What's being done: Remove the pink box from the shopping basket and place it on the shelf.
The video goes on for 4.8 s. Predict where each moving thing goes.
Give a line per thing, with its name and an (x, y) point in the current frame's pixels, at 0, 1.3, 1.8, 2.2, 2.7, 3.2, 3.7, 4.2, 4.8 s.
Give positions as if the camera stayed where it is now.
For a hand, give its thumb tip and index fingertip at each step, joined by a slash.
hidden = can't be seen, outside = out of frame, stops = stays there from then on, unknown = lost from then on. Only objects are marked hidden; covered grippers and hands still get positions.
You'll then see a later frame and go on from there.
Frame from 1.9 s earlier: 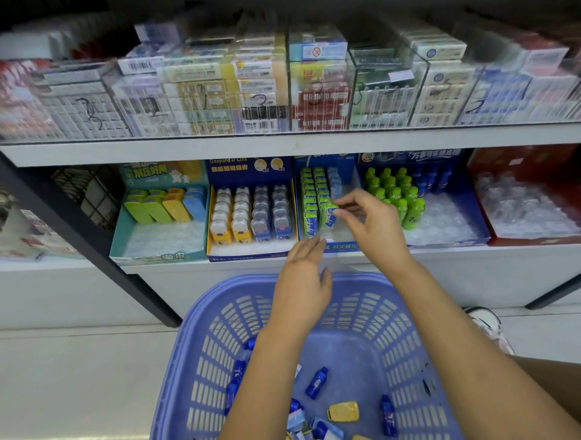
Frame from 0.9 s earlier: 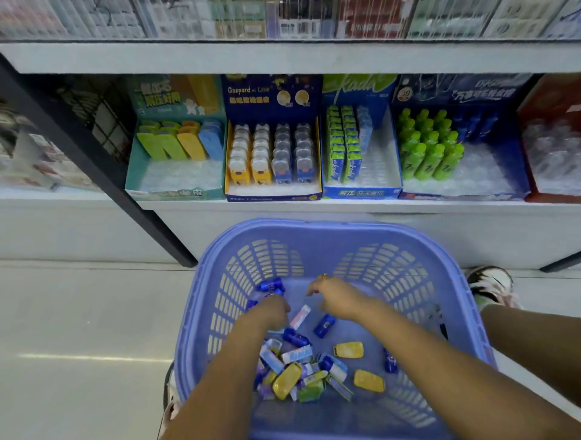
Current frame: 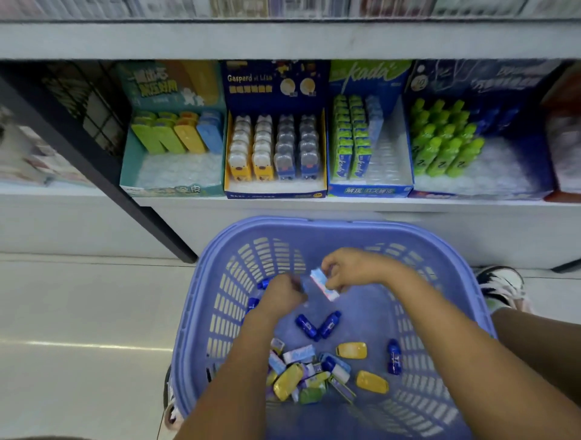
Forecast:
pink and blue box: (324, 284) (365, 168) (398, 129) (377, 141) (378, 146) (379, 135) stops
pink and blue box: (276, 362) (276, 362) (276, 362) (276, 362) (276, 362) (276, 362) (276, 362) (265, 353) (311, 257)
pink and blue box: (299, 354) (299, 354) (299, 354) (299, 354) (299, 354) (299, 354) (307, 351) (269, 299) (302, 215)
left hand: (301, 295)/(300, 297) (364, 179)/(355, 169) (378, 209)/(371, 170) (376, 210)/(370, 168) (371, 216)/(368, 170) (328, 262)/(334, 257) (299, 358)/(293, 353) (267, 307)/(260, 304) (310, 215)/(300, 220)
right hand: (328, 285)/(324, 281) (369, 136)/(377, 137) (406, 124)/(402, 114) (383, 131)/(378, 125) (388, 129)/(385, 127) (344, 273)/(342, 260) (341, 352)/(330, 348) (270, 365)/(282, 354) (310, 257)/(307, 248)

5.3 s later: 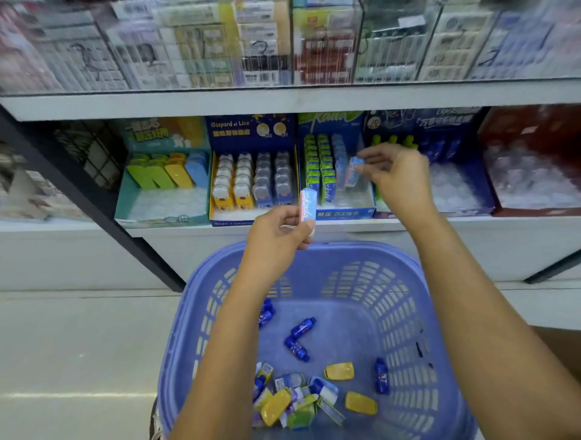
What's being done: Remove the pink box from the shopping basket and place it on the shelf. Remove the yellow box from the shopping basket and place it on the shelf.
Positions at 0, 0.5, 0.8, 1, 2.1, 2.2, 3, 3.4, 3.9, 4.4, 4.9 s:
pink and blue box: (353, 171) (342, 182) hidden hidden (344, 173) stops
pink and blue box: (308, 208) (314, 211) (322, 201) (337, 196) (345, 188) stops
yellow rounded box: (360, 404) (360, 404) (360, 404) (360, 404) (360, 404) (360, 404) (360, 404) (365, 418) (306, 285) (194, 165) (178, 179)
yellow rounded box: (275, 406) (275, 406) (275, 406) (275, 406) (275, 406) (275, 406) (272, 396) (273, 387) (273, 268) (170, 215) (149, 219)
left hand: (309, 220)/(308, 211) (312, 224)/(313, 210) (319, 216)/(324, 202) (333, 209)/(338, 189) (305, 246)/(310, 241) (280, 289)/(286, 283) (283, 389)/(268, 386) (287, 378)/(266, 381) (284, 259)/(275, 277) (183, 209)/(168, 222) (158, 218)/(152, 211)
right hand: (358, 167)/(357, 157) (349, 178)/(348, 170) (329, 193)/(331, 182) (342, 193)/(347, 178) (320, 217)/(323, 198) (298, 267)/(297, 252) (349, 401)/(359, 387) (361, 421)/(355, 400) (300, 278)/(294, 270) (198, 162)/(193, 147) (178, 175)/(178, 167)

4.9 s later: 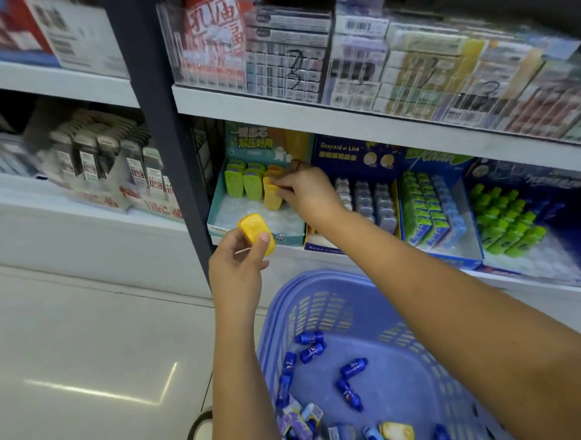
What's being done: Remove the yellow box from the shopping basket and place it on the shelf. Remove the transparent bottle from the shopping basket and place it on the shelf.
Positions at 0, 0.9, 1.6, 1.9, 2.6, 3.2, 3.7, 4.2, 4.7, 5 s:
yellow rounded box: (257, 233) (276, 198) (270, 204) stops
yellow bottle with clear cap: hidden hidden hidden hidden (314, 434) (314, 434) (303, 413) (318, 407) (354, 280) (349, 250)
grey-blue bottle with clear cap: (341, 432) (341, 432) (341, 432) (341, 432) (341, 432) (347, 415) (326, 325) (314, 298) (342, 270) (321, 273)
left hand: (264, 233)/(262, 225) (282, 238)/(272, 218) (282, 236)/(275, 217) (281, 237)/(276, 219) (344, 369)/(340, 372) (339, 422)/(330, 413) (323, 325)/(328, 326) (326, 274)/(320, 304) (346, 266)/(350, 294) (359, 263)/(351, 276)
right hand: (276, 188)/(273, 180) (279, 197)/(274, 181) (283, 204)/(267, 184) (279, 197)/(265, 183) (384, 382)/(373, 366) (378, 421)/(363, 414) (322, 421)/(311, 405) (325, 412)/(336, 414) (362, 281)/(358, 262) (358, 256)/(350, 236)

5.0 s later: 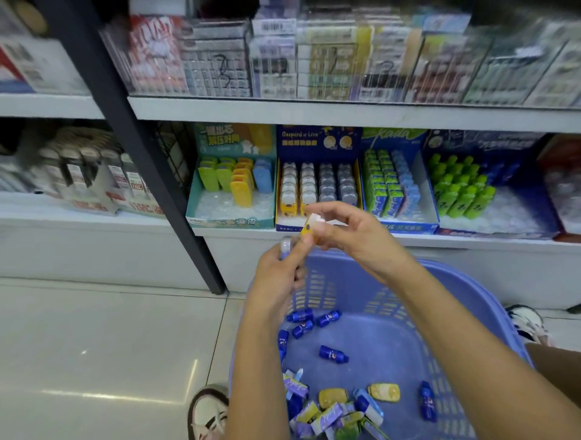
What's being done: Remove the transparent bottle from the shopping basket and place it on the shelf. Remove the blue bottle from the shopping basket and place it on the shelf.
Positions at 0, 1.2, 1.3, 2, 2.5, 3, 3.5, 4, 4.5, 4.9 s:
yellow bottle with clear cap: (311, 226) (287, 211) stops
grey-blue bottle with clear cap: (286, 248) (291, 245) (309, 231) (328, 214) stops
small blue Pepsi bottle: (333, 355) (333, 355) (333, 355) (333, 355) (333, 355) (331, 353) (350, 322) (433, 250) (466, 184) (544, 177)
small blue Pepsi bottle: (302, 328) (302, 328) (302, 328) (302, 328) (302, 328) (302, 328) (320, 318) (389, 258) (393, 238) (439, 225)
left hand: (312, 234)/(311, 247) (278, 213)/(311, 244) (293, 207)/(321, 236) (327, 244)/(321, 216) (314, 284)/(317, 283) (298, 328)/(298, 321) (318, 332)/(320, 328) (413, 260)/(420, 270) (394, 215)/(413, 229) (446, 205)/(462, 223)
right hand: (312, 227)/(305, 211) (290, 249)/(285, 228) (309, 230)/(309, 210) (329, 211)/(330, 202) (341, 288)/(337, 278) (333, 353)/(332, 345) (353, 322)/(349, 319) (430, 244)/(425, 236) (474, 178)/(471, 162) (549, 173)/(545, 164)

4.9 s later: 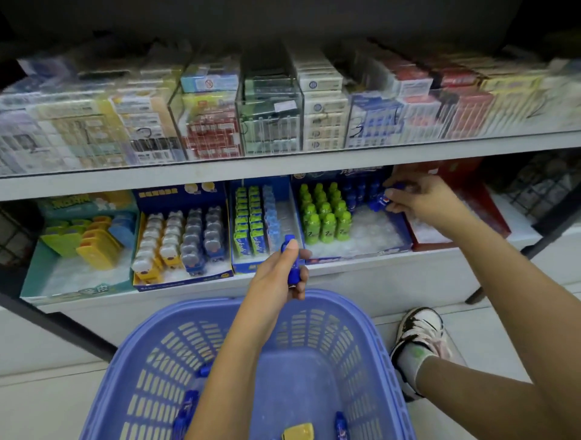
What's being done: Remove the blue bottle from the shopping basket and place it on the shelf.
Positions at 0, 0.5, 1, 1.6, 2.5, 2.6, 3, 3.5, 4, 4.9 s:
small blue Pepsi bottle: (385, 198) (366, 199) stops
small blue Pepsi bottle: (291, 261) (323, 245) (342, 234) (383, 197) (378, 197) stops
small blue Pepsi bottle: (341, 426) (341, 426) (341, 426) (341, 426) (341, 426) (341, 426) (344, 438) (313, 404) (298, 343) (379, 203)
small blue Pepsi bottle: (243, 362) (243, 362) (243, 362) (243, 362) (243, 362) (243, 362) (243, 362) (243, 362) (262, 359) (325, 258)
left hand: (292, 242)/(311, 256) (322, 244)/(335, 243) (351, 243)/(341, 229) (376, 265)/(365, 235) (321, 291)/(323, 287) (288, 327)/(289, 325) outside/(226, 423) (228, 371)/(235, 357) (263, 368)/(264, 370) (327, 269)/(327, 262)
right hand: (389, 194)/(385, 185) (367, 200)/(362, 185) (370, 189)/(372, 178) (383, 197)/(384, 182) (329, 257)/(339, 255) (303, 315)/(311, 308) (336, 430)/(329, 401) (309, 408)/(314, 392) (296, 342)/(296, 335) (381, 203)/(380, 187)

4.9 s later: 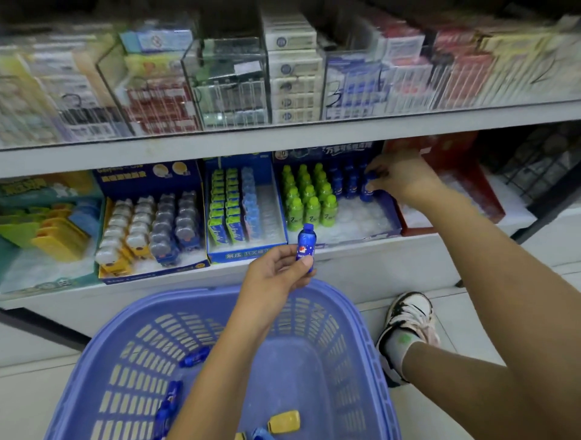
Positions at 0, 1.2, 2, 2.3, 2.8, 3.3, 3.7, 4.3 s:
small blue Pepsi bottle: (306, 246) (355, 187) (356, 195) stops
small blue Pepsi bottle: (194, 357) (194, 357) (194, 357) (194, 357) (194, 357) (189, 360) (204, 370) (227, 319)
small blue Pepsi bottle: (172, 393) (172, 393) (172, 393) (172, 393) (172, 393) (189, 387) (199, 384) (197, 340)
left hand: (308, 258)/(308, 250) (355, 221)/(339, 198) (341, 255)/(339, 222) (342, 255)/(339, 224) (185, 367)/(186, 360) (183, 399)/(180, 391) (194, 390)/(186, 390) (214, 327)/(216, 330)
right hand: (368, 185)/(368, 168) (354, 176)/(354, 168) (352, 190)/(351, 180) (355, 192)/(352, 179) (243, 354)/(242, 336) (217, 368)/(191, 354) (216, 363)/(215, 354) (221, 334)/(217, 321)

